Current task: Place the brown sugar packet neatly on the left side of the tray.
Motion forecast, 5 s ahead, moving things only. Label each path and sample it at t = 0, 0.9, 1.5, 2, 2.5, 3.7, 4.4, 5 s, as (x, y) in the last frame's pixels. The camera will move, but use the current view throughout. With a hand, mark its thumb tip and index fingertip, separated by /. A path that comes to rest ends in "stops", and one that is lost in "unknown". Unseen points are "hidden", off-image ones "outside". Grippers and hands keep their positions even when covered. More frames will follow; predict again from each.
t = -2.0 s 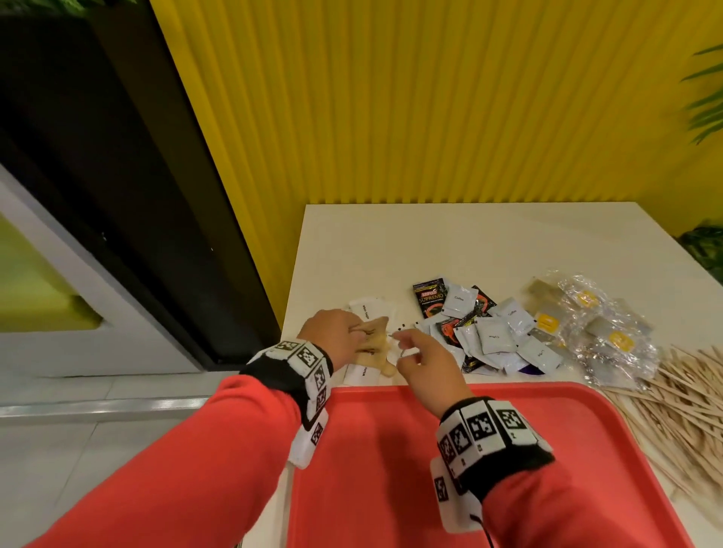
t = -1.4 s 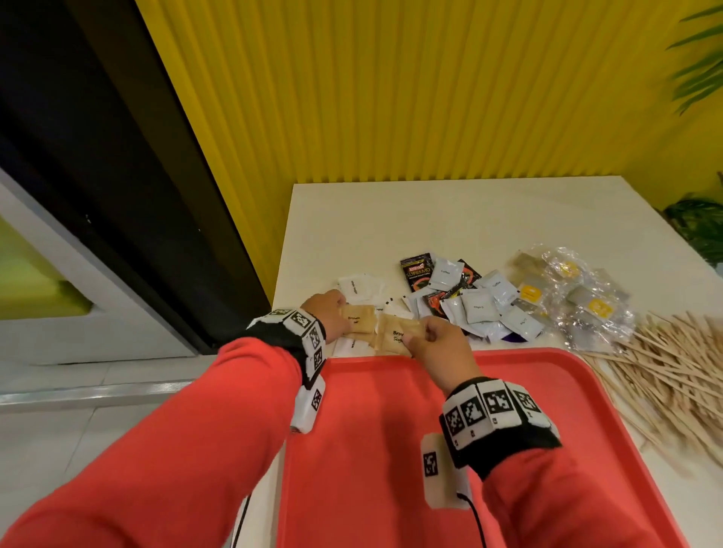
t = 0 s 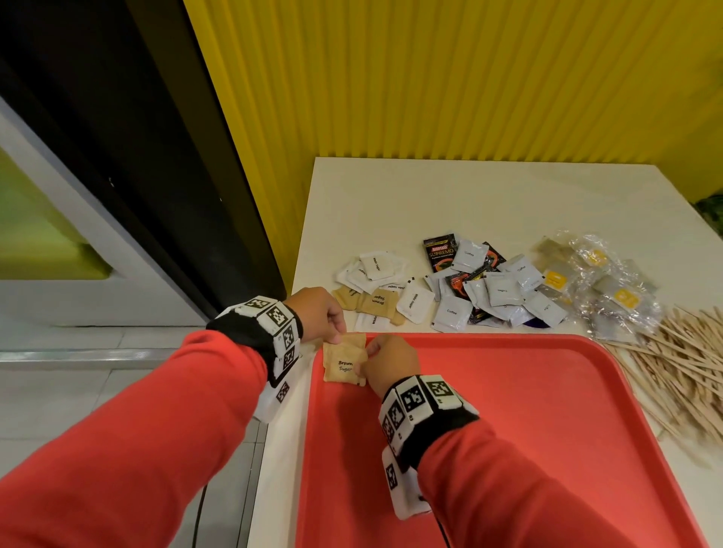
brown sugar packet: (349, 298) (358, 302) (358, 294) (359, 366) (335, 377) (346, 364) hidden hidden
brown sugar packet: (380, 302) (375, 303) (375, 293) (403, 329) (351, 400) (348, 413) stops
left hand: (340, 338)/(344, 331) (336, 299)/(355, 292) (344, 294)/(342, 297) (339, 349)/(346, 339) (306, 357)/(326, 358) (325, 347)/(333, 334) (355, 317)/(360, 306) (368, 316)/(372, 302)
right hand: (361, 362)/(364, 357) (395, 317)/(383, 299) (393, 293)/(388, 298) (422, 324)/(424, 326) (371, 381)/(370, 381) (406, 323)/(398, 320) (400, 308)/(399, 309) (406, 310)/(405, 310)

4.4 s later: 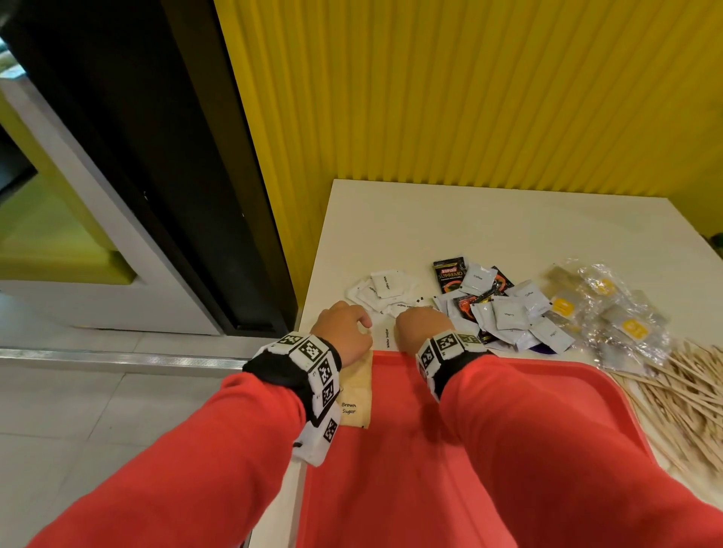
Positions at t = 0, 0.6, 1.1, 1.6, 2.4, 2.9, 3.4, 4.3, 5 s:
brown sugar packet: hidden hidden (392, 297) (367, 371) (356, 384) hidden hidden (354, 390) (354, 390)
white sugar packet: hidden hidden hidden hidden (403, 322) (380, 378) (362, 398) (342, 434) (342, 434)
left hand: (364, 333)/(369, 322) (376, 332)/(381, 319) (396, 312)/(395, 284) (359, 368)/(373, 347) (344, 404)/(346, 397) (368, 394)/(369, 355) (351, 392)/(356, 383) (326, 413)/(324, 408) (381, 298)/(364, 278)
right hand: (408, 327)/(407, 327) (414, 328)/(413, 329) (415, 303)/(414, 306) (398, 335)/(389, 316) (412, 313)/(416, 307) (388, 393)/(393, 379) (423, 323)/(421, 309) (420, 325)/(427, 309) (417, 329)/(424, 318)

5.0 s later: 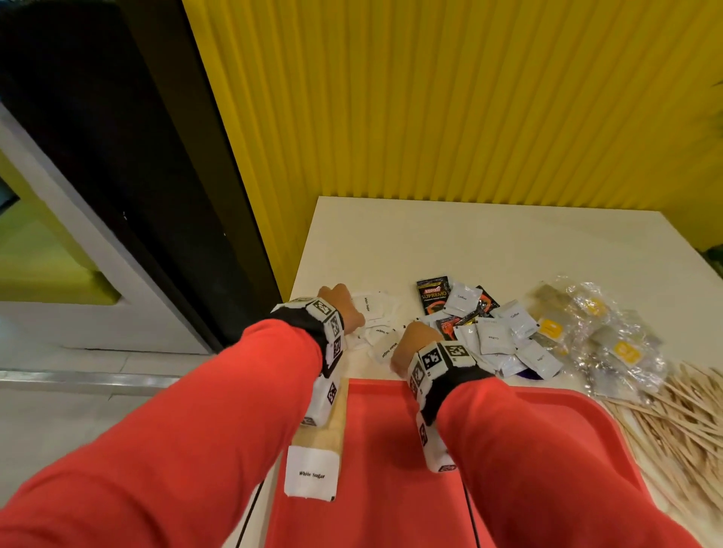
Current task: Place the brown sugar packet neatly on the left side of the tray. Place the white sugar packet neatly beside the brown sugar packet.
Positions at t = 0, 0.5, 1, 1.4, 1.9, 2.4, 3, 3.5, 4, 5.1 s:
bunch of white sugar packets: (373, 316) (368, 313) (366, 334) (377, 335) (397, 287) (483, 369) (505, 504) outside (470, 522) (452, 498)
white sugar packet: hidden hidden hidden hidden hidden hidden hidden hidden (396, 519) (310, 478)
left hand: (360, 321)/(345, 300) (359, 327)/(335, 315) (365, 334)/(356, 326) (383, 349)/(368, 329) (399, 297)/(404, 289) (473, 403)/(510, 364) (484, 495)/(490, 482) (460, 516)/outside (378, 527)/(401, 499) (322, 465)/(309, 438)
right hand: (398, 353)/(406, 341) (384, 316)/(389, 305) (375, 341)/(387, 321) (379, 349)/(388, 328) (411, 294)/(436, 279) (473, 381)/(463, 321) (486, 506)/(485, 494) (491, 546)/(490, 542) (453, 530)/(451, 519) (446, 504)/(436, 491)

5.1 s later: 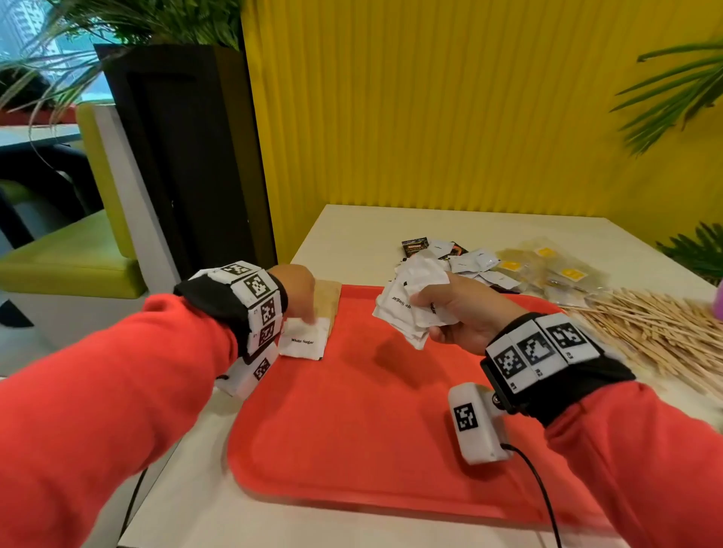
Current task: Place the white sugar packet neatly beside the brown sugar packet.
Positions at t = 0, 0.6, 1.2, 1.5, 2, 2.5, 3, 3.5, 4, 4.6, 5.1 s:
bunch of white sugar packets: (415, 297) (419, 296) (428, 286) (433, 284) (437, 280) (440, 284) (422, 291) (418, 292) (412, 298) (407, 299) (403, 299)
white sugar packet: hidden hidden hidden hidden hidden (337, 314) (293, 361) (299, 352) (301, 356) (301, 344) (301, 348)
left hand: (315, 318)/(306, 305) (393, 322)/(399, 282) (394, 303)/(400, 277) (406, 293)/(398, 279) (394, 305)/(383, 279) (335, 303)/(354, 304) (309, 351)/(311, 346) (303, 331)/(308, 328) (308, 327)/(313, 325) (290, 338)/(286, 332) (288, 346)/(298, 329)
right hand: (410, 300)/(402, 287) (411, 293)/(405, 281) (418, 285)/(407, 271) (422, 284)/(407, 273) (426, 277)/(411, 269) (436, 286)/(421, 279) (417, 293)/(404, 281) (412, 293)/(400, 282) (406, 299)/(394, 289) (403, 301)/(391, 291) (396, 303)/(385, 290)

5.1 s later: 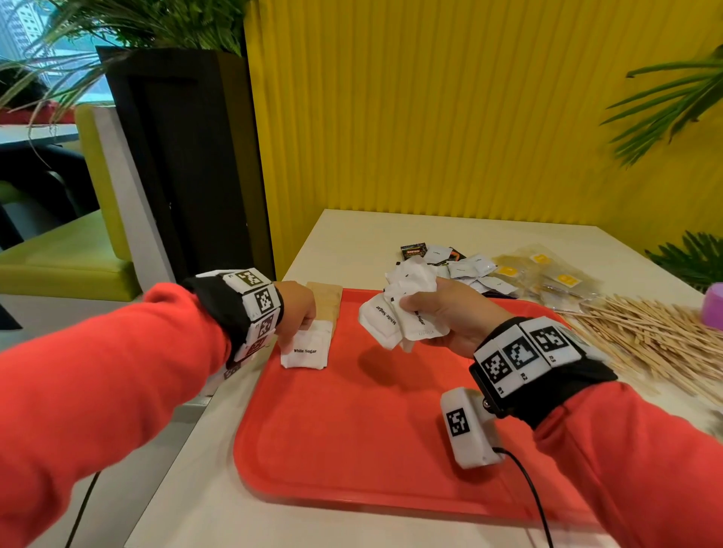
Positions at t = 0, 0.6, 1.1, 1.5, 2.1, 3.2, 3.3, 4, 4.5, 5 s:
bunch of white sugar packets: (407, 303) (408, 293) (422, 290) (420, 295) (411, 302) (416, 297) (411, 299) (411, 303) (416, 310) (440, 296)
white sugar packet: hidden (376, 307) (341, 281) (305, 356) (314, 357) hidden hidden hidden hidden hidden
left hand: (291, 349)/(301, 332) (371, 325)/(379, 314) (340, 276)/(345, 268) (309, 357)/(312, 342) (386, 300)/(374, 291) (293, 360)/(308, 350) (300, 360)/(305, 350) (344, 343)/(340, 326) (386, 331)/(402, 303) (339, 339)/(365, 322)
right hand: (400, 306)/(389, 294) (392, 300)/(381, 288) (410, 293)/(402, 275) (409, 299)/(400, 280) (397, 306)/(387, 292) (401, 301)/(394, 285) (399, 303)/(390, 288) (396, 307)/(385, 288) (409, 311)/(397, 313) (428, 301)/(427, 301)

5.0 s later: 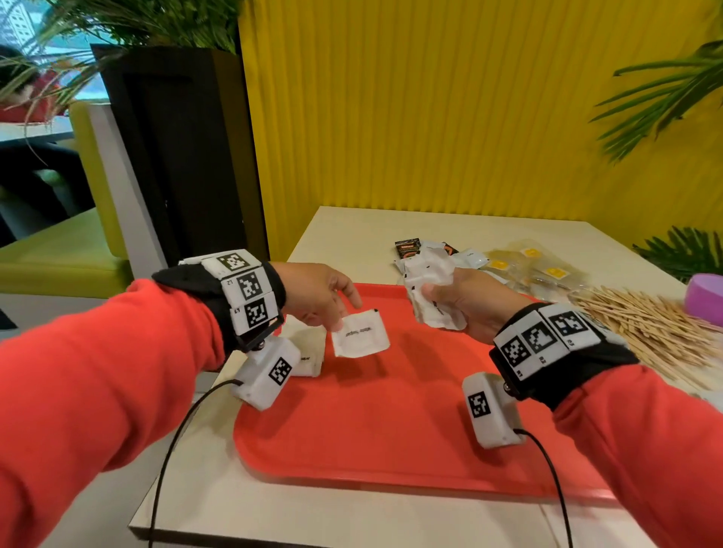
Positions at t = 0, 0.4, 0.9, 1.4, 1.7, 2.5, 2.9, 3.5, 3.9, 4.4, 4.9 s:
bunch of white sugar packets: (432, 287) (406, 298) (406, 283) (411, 300) (405, 309) (396, 319) (370, 324) (289, 293) (261, 282) (285, 297) (261, 279)
white sugar packet: (360, 333) (338, 320) (359, 297) (312, 366) (296, 370) (295, 368) (297, 369) (300, 372) hidden hidden hidden
white sugar packet: hidden hidden hidden hidden hidden hidden hidden (312, 352) (281, 380) (285, 385) (285, 385)
white sugar packet: hidden hidden hidden hidden hidden hidden hidden hidden (271, 287) (295, 304) (290, 360)
left hand: (335, 329)/(359, 313) (324, 316)/(330, 308) (363, 285)/(383, 297) (309, 366)/(316, 355) (303, 361)/(298, 350) (304, 350)/(294, 342) (374, 320)/(379, 312) (293, 285)/(298, 275) (262, 273)/(266, 264) (292, 288)/(292, 280) (262, 267)/(269, 260)
right hand: (420, 292)/(419, 292) (393, 303)/(382, 300) (384, 284)/(368, 284) (396, 305)/(390, 305) (395, 312)/(390, 310) (383, 323)/(379, 317) (357, 336)/(366, 316) (337, 347)/(337, 346) (309, 371)/(314, 366) (304, 275)/(304, 290) (310, 365)/(308, 358)

